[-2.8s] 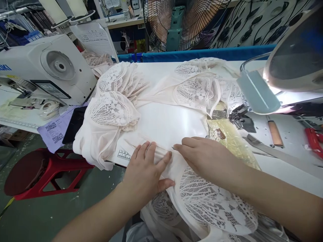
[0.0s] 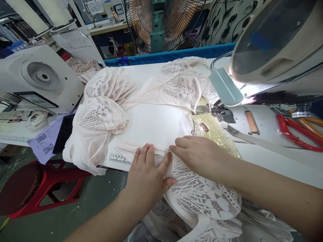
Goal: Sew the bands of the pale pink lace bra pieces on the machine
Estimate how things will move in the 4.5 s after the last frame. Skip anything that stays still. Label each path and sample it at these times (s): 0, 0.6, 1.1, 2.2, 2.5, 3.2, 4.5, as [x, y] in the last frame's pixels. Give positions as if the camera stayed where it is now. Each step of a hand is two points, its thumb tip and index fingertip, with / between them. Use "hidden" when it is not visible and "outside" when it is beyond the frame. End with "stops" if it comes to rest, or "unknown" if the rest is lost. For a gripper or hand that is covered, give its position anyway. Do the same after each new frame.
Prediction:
pale pink lace bra piece: [189, 196] [190, 197] [193, 198] [197, 202] [198, 201] [201, 200] [198, 204]
small gray metal blade: [169, 149] [165, 148] [180, 149] [177, 149] [175, 149] [184, 151] [197, 153]
left hand: [174, 179]/[169, 153] [174, 178]/[170, 153] [174, 176]/[170, 154] [176, 174]/[177, 155] [175, 171]/[177, 154] [176, 170]/[179, 155] [166, 174]/[176, 159]
right hand: [185, 155]/[176, 155] [178, 152]/[170, 152] [200, 155]/[185, 155] [188, 151]/[179, 151] [186, 152]/[179, 153] [198, 154]/[187, 155] [202, 157]/[206, 164]

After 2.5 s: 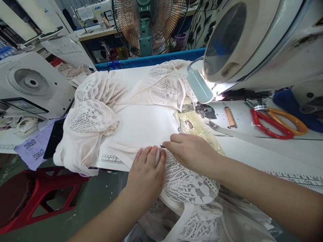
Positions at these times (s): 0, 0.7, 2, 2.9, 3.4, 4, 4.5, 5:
pale pink lace bra piece: [183, 192] [185, 191] [183, 195] [183, 197] [185, 195] [185, 195] [178, 211] [187, 209]
small gray metal blade: [163, 147] [171, 147] [181, 148] [161, 151] [170, 149] [179, 149] [179, 177] [182, 157]
left hand: [163, 167]/[165, 151] [164, 166]/[166, 151] [155, 170]/[164, 155] [172, 173]/[169, 155] [171, 172]/[171, 155] [171, 172]/[172, 155] [165, 171]/[167, 158] [183, 183]/[186, 165]
right hand: [173, 148]/[166, 150] [182, 149]/[174, 151] [185, 152]/[189, 158] [176, 154]/[167, 155] [187, 154]/[179, 158] [198, 152]/[187, 156] [188, 182]/[180, 182] [192, 161]/[183, 159]

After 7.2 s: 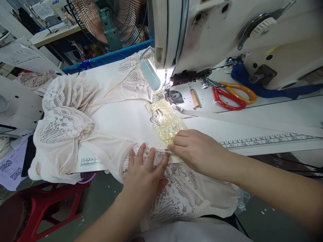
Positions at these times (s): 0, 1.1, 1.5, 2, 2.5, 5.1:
pale pink lace bra piece: [169, 185] [170, 187] [176, 189] [173, 192] [171, 190] [171, 197]
small gray metal blade: [168, 150] [208, 129] [261, 106] [264, 111] stops
left hand: [163, 175]/[167, 155] [162, 174]/[168, 156] [171, 174]/[180, 158] [170, 177]/[179, 160] [172, 181]/[179, 162] [147, 156]/[148, 154]
right hand: [175, 151]/[174, 156] [218, 129]/[207, 128] [270, 106]/[270, 106] [181, 156]/[185, 161] [194, 119]/[194, 124] [263, 206]/[261, 214]

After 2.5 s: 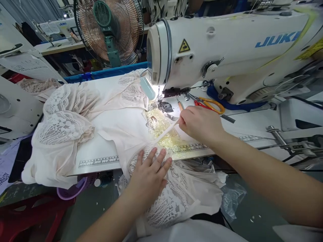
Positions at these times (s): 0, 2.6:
left hand: [166, 177]/[172, 160] [144, 155]/[145, 154]
right hand: [182, 123]/[182, 128] [235, 189]/[235, 197]

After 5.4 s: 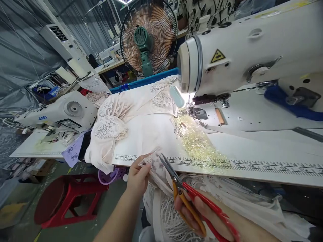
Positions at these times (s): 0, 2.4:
pale pink lace bra piece: [164, 195] [198, 176]
red and orange handled scissors: [188, 198] [253, 113]
left hand: [151, 162]/[153, 156] [192, 146]/[194, 145]
right hand: [192, 195]/[177, 209] [246, 126]/[248, 128]

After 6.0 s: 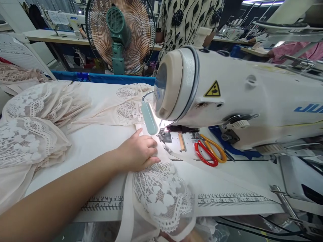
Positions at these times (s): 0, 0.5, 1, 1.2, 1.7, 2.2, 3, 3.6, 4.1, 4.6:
pale pink lace bra piece: [159, 198] [151, 197] [139, 186] [135, 183] [134, 181] [134, 178] [131, 198] [131, 195] [125, 184] [126, 182]

